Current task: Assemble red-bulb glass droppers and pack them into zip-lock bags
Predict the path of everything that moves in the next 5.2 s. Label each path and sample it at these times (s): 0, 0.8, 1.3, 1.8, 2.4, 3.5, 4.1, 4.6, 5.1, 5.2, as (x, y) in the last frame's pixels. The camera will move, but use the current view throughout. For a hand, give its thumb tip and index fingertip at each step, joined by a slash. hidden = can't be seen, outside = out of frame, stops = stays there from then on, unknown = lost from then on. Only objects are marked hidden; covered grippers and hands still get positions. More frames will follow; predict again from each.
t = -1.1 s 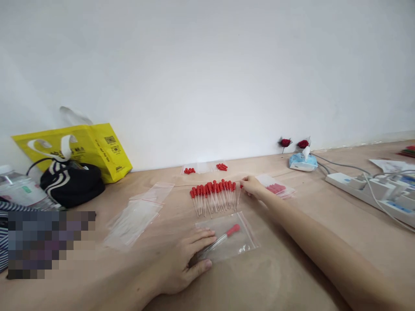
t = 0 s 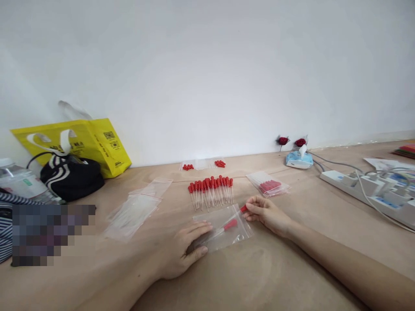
red-bulb glass dropper: (233, 217) (225, 232) stops
red-bulb glass dropper: (232, 190) (232, 190) (232, 191) (254, 199) (227, 220) (223, 228) stops
red-bulb glass dropper: hidden hidden hidden (230, 191) (230, 191) (229, 191) (255, 201) (234, 212) (222, 223) (222, 225)
right hand: (244, 204)/(249, 206) (237, 210)/(245, 218) (229, 180)/(230, 182) (259, 178)/(259, 181) (240, 209)/(243, 210) (225, 179)/(225, 180) (263, 180)/(264, 183) (244, 201)/(247, 200) (231, 213)/(232, 216) (232, 213)/(232, 217)

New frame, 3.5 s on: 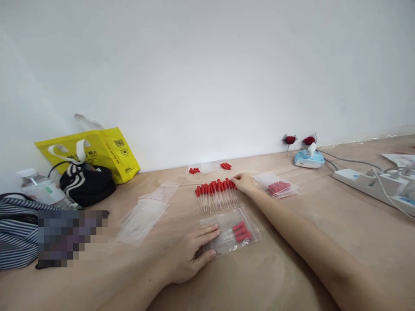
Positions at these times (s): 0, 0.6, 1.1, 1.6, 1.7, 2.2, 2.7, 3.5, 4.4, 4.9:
red-bulb glass dropper: (237, 193) (264, 203) (242, 215) (230, 227) (231, 229) (231, 229) (231, 229) (231, 229) (231, 229) hidden
red-bulb glass dropper: hidden (238, 194) (238, 194) (238, 194) (238, 194) (239, 194) (241, 194) (259, 203) (244, 216) (230, 223)
left hand: (214, 254)/(223, 233) (213, 252)/(221, 228) (214, 252)/(220, 222) (214, 252)/(220, 224) (214, 253)/(220, 225) (214, 255)/(222, 232) (216, 261)/(224, 238) (214, 257)/(221, 230) stops
right hand: (232, 181)/(232, 182) (272, 181)/(272, 184) (253, 203)/(256, 202) (240, 216)/(241, 219) (241, 216)/(241, 220) unknown

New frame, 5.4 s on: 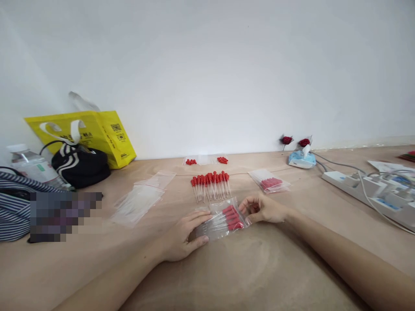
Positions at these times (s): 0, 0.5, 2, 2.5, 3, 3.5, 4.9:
clear zip-lock bag: (222, 219) (221, 221) (268, 180) stops
clear zip-lock bag: hidden hidden (138, 202) (199, 217) (204, 221) (213, 221) (220, 220)
red-bulb glass dropper: (229, 185) (229, 185) (229, 185) (229, 185) (236, 180) (243, 196) (225, 221)
left hand: (207, 238)/(215, 217) (206, 240)/(214, 218) (150, 203)/(148, 209) (201, 230)/(201, 213) (206, 240)/(214, 222) (217, 242)/(223, 223) (214, 231)/(221, 217)
right hand: (245, 224)/(240, 213) (243, 228)/(241, 216) (279, 178)/(288, 174) (228, 182)/(230, 180) (232, 179)/(234, 171) (244, 190)/(249, 181) (236, 214)/(235, 218)

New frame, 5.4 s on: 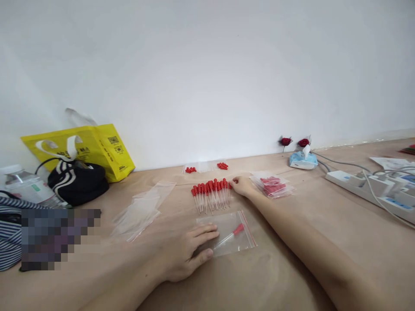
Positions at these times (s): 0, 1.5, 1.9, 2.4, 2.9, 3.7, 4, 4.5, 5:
red-bulb glass dropper: (230, 193) (232, 226) (231, 240) (227, 237) stops
red-bulb glass dropper: hidden (227, 193) (227, 193) (227, 193) (227, 193) (237, 185) (259, 203) (235, 225) (227, 233)
left hand: (211, 253)/(222, 235) (212, 254)/(219, 229) (213, 255)/(221, 233) (213, 255)/(220, 232) (203, 243)/(217, 232) (206, 253)/(218, 234) (207, 247)/(218, 234) stops
right hand: (231, 183)/(231, 186) (241, 221)/(242, 217) (246, 240)/(248, 237) (242, 235)/(244, 238) (228, 183)/(227, 185) (239, 167)/(237, 173) (268, 180)/(266, 187) (245, 218)/(246, 217) (237, 210)/(244, 228)

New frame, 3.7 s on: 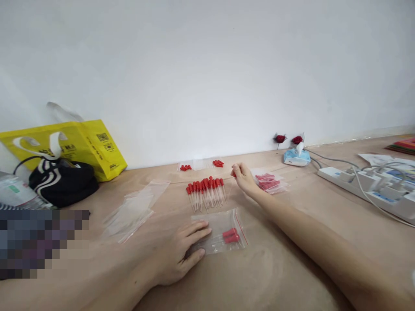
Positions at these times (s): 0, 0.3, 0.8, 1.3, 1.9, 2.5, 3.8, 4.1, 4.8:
red-bulb glass dropper: (232, 182) (255, 200) (231, 223) (222, 231) stops
red-bulb glass dropper: hidden (224, 190) (224, 190) (224, 190) (224, 190) (244, 188) (220, 226) stops
red-bulb glass dropper: hidden hidden hidden hidden hidden (222, 191) (222, 191) (221, 192) (249, 195)
right hand: (235, 165)/(233, 170) (263, 177)/(261, 184) (241, 216)/(242, 214) (232, 208)/(239, 226) (226, 183)/(226, 182) (245, 176)/(247, 172) (226, 184)/(224, 184) (219, 182)/(216, 182) (254, 180)/(252, 178)

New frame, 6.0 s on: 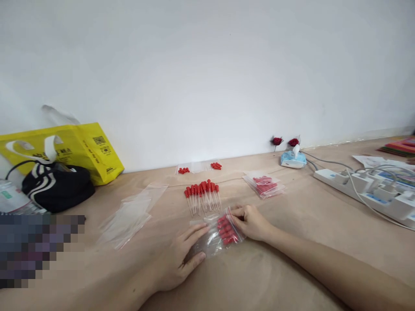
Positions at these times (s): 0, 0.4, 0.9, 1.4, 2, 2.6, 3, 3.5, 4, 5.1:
clear zip-lock bag: (217, 233) (218, 234) (226, 222) (254, 187) (248, 192) stops
clear zip-lock bag: hidden hidden hidden hidden (135, 214) (232, 239) (232, 246) (246, 253) (240, 255) (217, 234)
left hand: (202, 254)/(212, 229) (202, 254)/(211, 231) (198, 243)/(206, 224) unknown
right hand: (227, 218)/(227, 229) (230, 211)/(227, 211) (238, 202)/(243, 207) (259, 185)/(260, 183) (242, 207)/(240, 206) (256, 274)/(233, 248) (243, 253)/(234, 244) (248, 268)/(232, 249) (227, 236)/(226, 221) (219, 255)/(209, 218)

